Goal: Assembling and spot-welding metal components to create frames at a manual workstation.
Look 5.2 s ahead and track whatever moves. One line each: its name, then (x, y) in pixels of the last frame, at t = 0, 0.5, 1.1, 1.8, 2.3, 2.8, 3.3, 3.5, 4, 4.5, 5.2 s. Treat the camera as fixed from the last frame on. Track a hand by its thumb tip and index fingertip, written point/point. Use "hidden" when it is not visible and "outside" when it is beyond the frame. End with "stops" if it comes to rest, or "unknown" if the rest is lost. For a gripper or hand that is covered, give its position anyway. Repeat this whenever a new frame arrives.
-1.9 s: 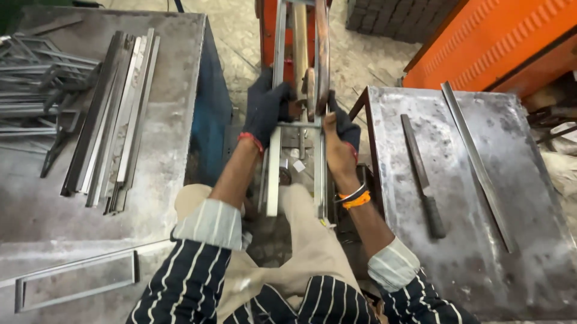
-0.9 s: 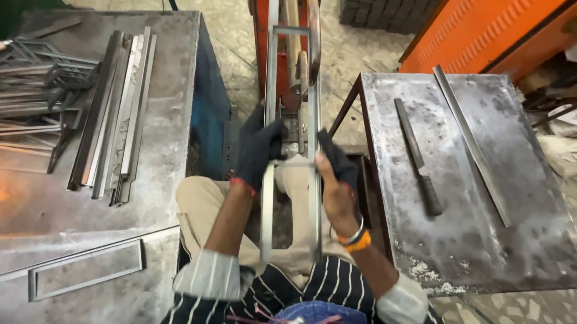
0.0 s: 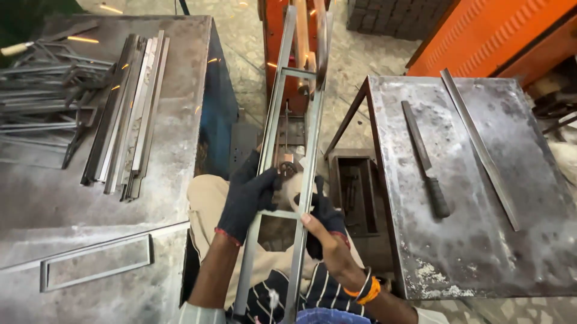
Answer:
ladder-shaped metal frame with two rails: (290, 140) (235, 127) (131, 164) (48, 315) outside hidden hidden hidden hidden hidden hidden
flat metal jig plate with a thin rod: (311, 176) (263, 136) (250, 193) (241, 172) (248, 158) (257, 160) (260, 168) (264, 168) (256, 157) (265, 118) (239, 154)
long metal channel strip: hidden hidden hidden hidden hidden hidden (158, 103) (158, 103) (213, 104) (243, 79) (224, 148)
left hand: (274, 170)/(272, 145) (237, 155)/(219, 129) (146, 179)/(140, 178) (65, 304)/(43, 322) (153, 159)/(137, 150) (148, 158)/(140, 154) (158, 163)/(155, 160) (177, 166)/(166, 161) (232, 145)/(238, 153) (273, 182)/(267, 173) (218, 135)/(231, 130)
right hand: (306, 216)/(301, 198) (263, 164)/(274, 175) (267, 202)/(268, 212) (252, 190)/(247, 184) (256, 181)/(252, 165) (258, 179)/(258, 161) (265, 187)/(262, 180) (270, 188)/(267, 185) (255, 166)/(256, 150) (267, 145)/(265, 143) (257, 186)/(249, 180)

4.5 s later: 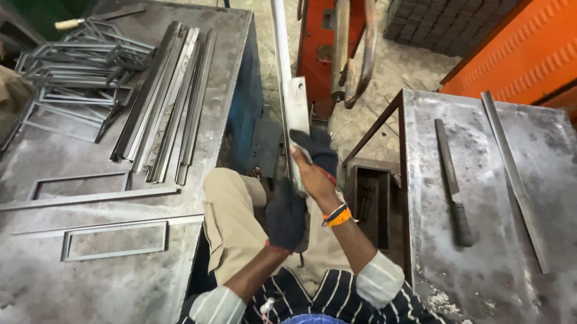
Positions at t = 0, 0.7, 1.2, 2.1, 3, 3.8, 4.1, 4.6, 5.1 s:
flat metal jig plate with a thin rod: (298, 126) (267, 158) (220, 183) (252, 171) (280, 151) (344, 141) (370, 145) (365, 164) (371, 130)
metal rectangle joined to one long rail: (114, 238) (114, 238) (114, 238) (131, 259) (246, 132) (313, 134) (343, 131) (339, 144) (345, 100)
long metal channel strip: (284, 86) (254, 151) (211, 184) (252, 181) (277, 157) (337, 145) (364, 144) (360, 154) (366, 115)
left hand: (299, 193)/(293, 183) (252, 139)/(264, 134) (181, 153)/(204, 160) (139, 239)/(135, 240) (226, 113)/(226, 103) (299, 145)/(288, 115) (329, 139)/(327, 111) (325, 154)/(314, 117) (326, 109)/(329, 99)
right hand: (297, 154)/(294, 150) (281, 193)/(273, 185) (257, 206)/(243, 224) (287, 195)/(275, 202) (300, 195)/(291, 180) (354, 203)/(348, 177) (372, 199)/(352, 211) (364, 216)/(357, 199) (373, 164)/(361, 145)

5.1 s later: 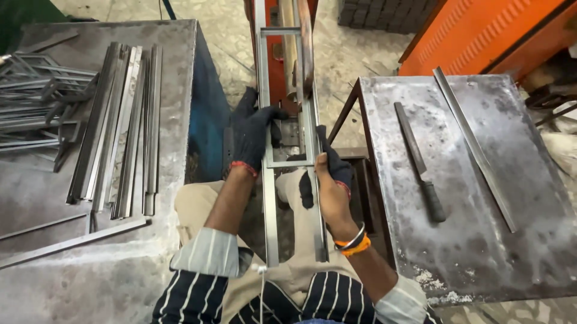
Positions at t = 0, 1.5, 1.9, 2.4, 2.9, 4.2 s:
flat metal jig plate with a thin rod: (316, 121) (319, 134) (309, 186) (310, 178) (206, 209) (268, 192)
metal rectangle joined to one long rail: (281, 97) (283, 107) (278, 161) (278, 152) (150, 189) outside
long metal channel strip: (310, 108) (311, 112) (305, 162) (305, 153) (180, 182) (44, 311)
left hand: (272, 108)/(274, 98) (275, 113)/(279, 109) (267, 171)/(271, 172) (267, 164)/(272, 162) (153, 195)/(155, 194) (157, 177)/(150, 166)
right hand: (322, 154)/(311, 137) (323, 169)/(322, 157) (306, 235)/(304, 209) (308, 222)/(305, 199) (221, 221)/(239, 220) (278, 211)/(274, 211)

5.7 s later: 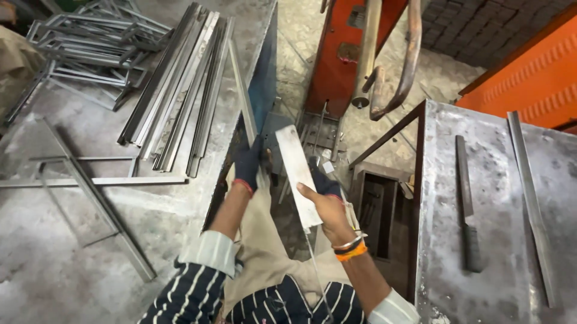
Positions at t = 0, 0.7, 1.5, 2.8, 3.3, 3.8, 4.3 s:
flat metal jig plate with a thin rod: (298, 176) (312, 106) (252, 165) (269, 171) (267, 156) (303, 144) (365, 160)
long metal channel strip: (246, 108) (302, 82) (243, 164) (265, 178) (262, 164) (298, 153) (358, 164)
metal rectangle joined to one long rail: (88, 200) (88, 200) (88, 200) (73, 196) (200, 128) (276, 145) (355, 163)
left hand: (261, 137)/(265, 144) (310, 194)/(304, 184) (224, 126)/(244, 131) (90, 178)/(94, 181) (184, 99)/(169, 81) (257, 114)/(252, 86) (324, 109)/(326, 100)
right hand: (300, 187)/(302, 180) (304, 125)/(304, 119) (276, 199)/(264, 188) (296, 194)/(289, 203) (290, 193)/(280, 196) (318, 191)/(309, 186) (364, 227)/(353, 214)

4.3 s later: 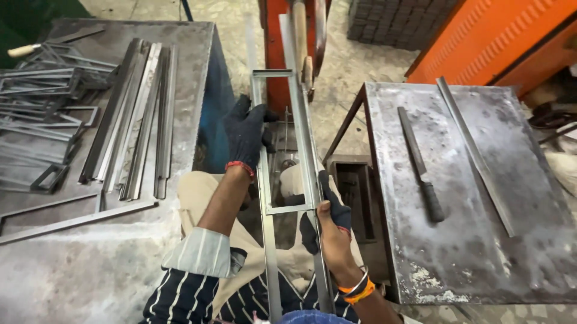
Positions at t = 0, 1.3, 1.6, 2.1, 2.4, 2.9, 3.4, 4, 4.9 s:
flat metal jig plate with a thin rod: (311, 144) (325, 125) (320, 113) (325, 108) (321, 98) (322, 114) (313, 167) (295, 160) (193, 179)
long metal channel strip: (305, 148) (325, 106) (320, 89) (322, 76) (318, 64) (318, 80) (317, 148) (291, 148) (63, 282)
metal rectangle joined to one long rail: (276, 140) (301, 95) (296, 74) (298, 62) (296, 48) (297, 62) (289, 139) (264, 143) (44, 301)
left hand: (261, 105)/(262, 97) (286, 98)/(291, 94) (286, 104)/(286, 91) (291, 92)/(291, 87) (288, 74)/(289, 62) (290, 85)/(293, 77) (276, 159)/(279, 158) (254, 169)/(259, 166) (44, 306)/outside
right hand: (322, 205)/(312, 197) (331, 161)/(322, 157) (325, 135)/(312, 135) (329, 121)/(317, 125) (324, 103)/(319, 108) (333, 121)/(327, 123) (312, 204)/(298, 201) (284, 199)/(283, 197) (213, 209)/(199, 180)

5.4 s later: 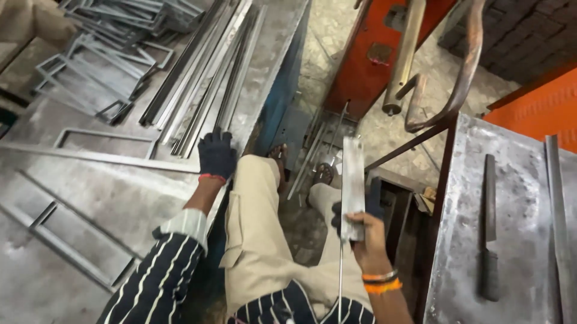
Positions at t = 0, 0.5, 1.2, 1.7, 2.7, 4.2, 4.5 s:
flat metal jig plate with a thin rod: (352, 189) (348, 199) (320, 178) (324, 123) (273, 172) (292, 164) (315, 161)
long metal channel strip: (236, 72) (237, 83) (269, 103) (314, 72) (262, 167) (288, 174) (311, 172)
metal rectangle joined to one long rail: hidden hidden (109, 176) (109, 176) (109, 176) (125, 123) (255, 131)
left hand: (235, 152)/(229, 136) (234, 160)/(230, 156) (279, 140)/(277, 141) (313, 168)/(312, 175) (250, 140)/(266, 150) (133, 106)/(130, 100) (237, 88)/(223, 59)
right hand: (354, 215)/(348, 215) (347, 222)/(338, 220) (320, 187)/(334, 165) (323, 158)/(323, 150) (297, 206)/(285, 199) (318, 199)/(304, 211) (334, 205)/(320, 210)

